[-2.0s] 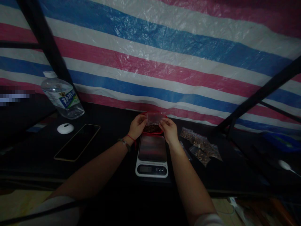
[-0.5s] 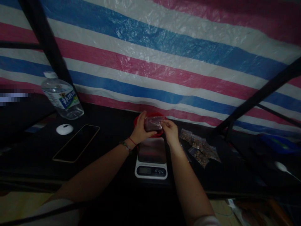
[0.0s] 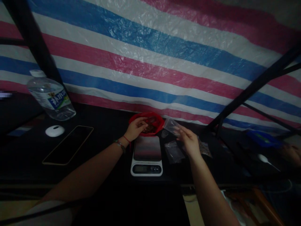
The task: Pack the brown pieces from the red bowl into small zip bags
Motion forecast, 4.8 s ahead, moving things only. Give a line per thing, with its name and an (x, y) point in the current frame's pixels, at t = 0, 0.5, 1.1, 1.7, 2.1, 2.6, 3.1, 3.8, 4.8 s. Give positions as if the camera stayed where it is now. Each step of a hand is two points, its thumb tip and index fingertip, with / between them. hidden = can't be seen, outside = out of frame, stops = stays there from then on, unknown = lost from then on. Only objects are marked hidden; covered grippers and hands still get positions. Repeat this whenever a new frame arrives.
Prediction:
small clear zip bag: (172, 126) (178, 154) (179, 152) (180, 150) stops
small clear zip bag: (193, 153) (193, 153) (193, 153) (194, 151) (164, 134) (145, 122) (147, 127) (149, 129) (151, 121)
left hand: (148, 126)/(147, 119) (147, 126)/(147, 123) (148, 127)/(148, 125) (147, 128)/(148, 126) (147, 127)/(150, 122) (144, 121)/(144, 122) (149, 127)/(148, 128) (146, 128)/(145, 132) (140, 118)/(140, 118)
right hand: (180, 132)/(176, 126) (175, 156)/(171, 147) (166, 154)/(167, 143) (194, 155)/(191, 152) (169, 130)/(166, 131) (156, 119)/(155, 117) (148, 129)/(144, 127) (152, 127)/(151, 131) (157, 123)/(157, 121)

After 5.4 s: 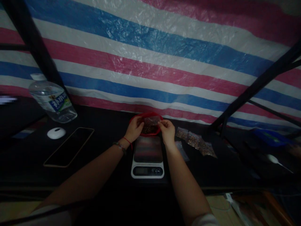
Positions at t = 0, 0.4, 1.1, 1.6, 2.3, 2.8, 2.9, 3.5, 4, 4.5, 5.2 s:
small clear zip bag: (152, 122) (149, 125) (147, 124) (147, 122) (181, 136) (180, 153) (178, 151) (182, 149) stops
small clear zip bag: (182, 134) (182, 134) (182, 134) (182, 134) (182, 134) (182, 134) (182, 134) (179, 130) (150, 124) (147, 123) (148, 127)
left hand: (144, 123)/(144, 118) (147, 130)/(147, 119) (144, 125)/(146, 124) (143, 122)/(143, 121) (146, 126)/(148, 122) (145, 126)/(147, 123) (146, 127)/(148, 124) (145, 127)/(148, 125) (144, 123)/(145, 124) (144, 120)/(143, 124) (149, 128)/(150, 128)
right hand: (159, 123)/(159, 122) (159, 123)/(156, 122) (157, 124)/(157, 124) (159, 122)/(158, 120) (189, 147)/(189, 145) (175, 153)/(176, 141) (172, 155)/(174, 143) (180, 133)/(178, 131) (157, 120)/(157, 119) (162, 122)/(161, 120) (149, 129)/(146, 126)

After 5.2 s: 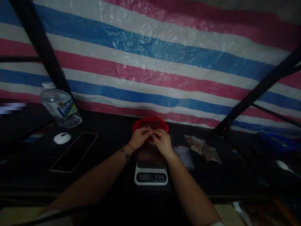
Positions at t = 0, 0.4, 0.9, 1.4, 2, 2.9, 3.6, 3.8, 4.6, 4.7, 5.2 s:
small clear zip bag: (151, 132) (153, 135) (151, 130) (154, 127) (156, 130) (156, 128) (160, 130) (170, 130) (179, 156) (179, 157) (188, 157)
left hand: (152, 133)/(153, 133) (152, 134)/(152, 137) (144, 131)/(148, 131) (143, 125)/(144, 125) (145, 132)/(150, 127) (149, 130)/(148, 123) (150, 130)/(149, 123) (149, 130)/(149, 122) (151, 133)/(153, 127) stops
right hand: (152, 134)/(149, 131) (157, 132)/(155, 135) (156, 131)/(156, 125) (160, 128)/(162, 126) (166, 127)/(163, 126) (164, 128)/(164, 127) (164, 128)/(162, 130) (176, 129)/(174, 130) (179, 159)/(179, 149) (182, 156)/(181, 148) (194, 138)/(193, 135)

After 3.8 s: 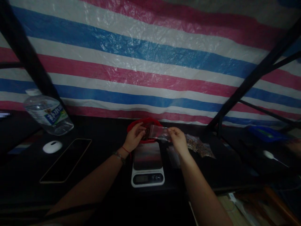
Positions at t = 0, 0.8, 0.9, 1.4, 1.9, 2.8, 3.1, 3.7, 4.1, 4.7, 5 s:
small clear zip bag: (159, 133) (172, 157) (172, 157) (180, 156) stops
small clear zip bag: (192, 143) (192, 143) (192, 143) (189, 138) (148, 133) (146, 136) (147, 138) (147, 138) (148, 139) (146, 133) (148, 130)
left hand: (144, 132)/(143, 123) (146, 135)/(148, 129) (145, 135)/(148, 129) (145, 135)/(148, 130) (146, 134)/(146, 135) (147, 134)/(147, 136) (147, 135)/(147, 137) (147, 135)/(145, 140) (146, 137)/(144, 142) (141, 133)/(144, 134) (139, 130)/(141, 130)
right hand: (170, 129)/(168, 130) (175, 158)/(175, 148) (177, 154)/(177, 146) (188, 136)/(187, 134) (153, 127)/(153, 125) (146, 138)/(143, 132) (148, 136)/(145, 135) (147, 139)/(144, 138) (151, 137)/(151, 140) (155, 132)/(154, 125) (154, 131)/(154, 129)

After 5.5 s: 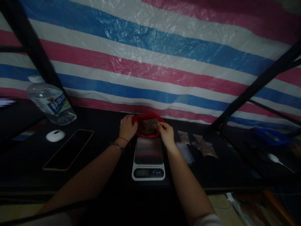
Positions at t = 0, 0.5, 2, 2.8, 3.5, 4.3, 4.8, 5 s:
small clear zip bag: (150, 124) (146, 123) (188, 157) stops
small clear zip bag: (183, 137) (183, 137) (183, 137) (182, 135) (149, 127) (148, 130) (149, 132) (150, 133)
left hand: (136, 122)/(136, 117) (134, 121)/(135, 116) (136, 121)/(138, 120) (136, 121)/(138, 121) (144, 125)/(144, 123) (149, 129)/(149, 129) (149, 130)/(149, 132) (150, 131)/(149, 133)
right hand: (158, 124)/(157, 123) (154, 122)/(150, 121) (188, 158)/(184, 149) (182, 136)/(185, 133) (153, 126)/(155, 116) (147, 133)/(146, 126) (151, 130)/(148, 131) (152, 130)/(148, 133)

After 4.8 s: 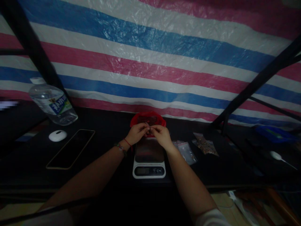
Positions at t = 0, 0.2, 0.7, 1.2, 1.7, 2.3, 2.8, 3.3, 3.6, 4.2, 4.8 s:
small clear zip bag: (150, 131) (150, 131) (149, 133) (150, 132) (148, 128) (151, 120) (152, 120) (152, 120) (155, 117) (184, 153) (181, 150)
left hand: (149, 129)/(149, 131) (150, 130)/(150, 132) (149, 130)/(148, 135) (147, 131)/(145, 134) (142, 126)/(144, 127) (137, 121)/(138, 119) (138, 123)/(141, 116) (139, 124)/(141, 117) stops
right hand: (151, 129)/(148, 130) (152, 129)/(149, 131) (150, 133)/(149, 136) (154, 131)/(155, 135) (154, 129)/(154, 122) (160, 118)/(158, 117) (158, 114)/(155, 112) (158, 116)/(154, 115) (163, 115)/(160, 114) (196, 168)/(186, 160) (180, 155)/(180, 143)

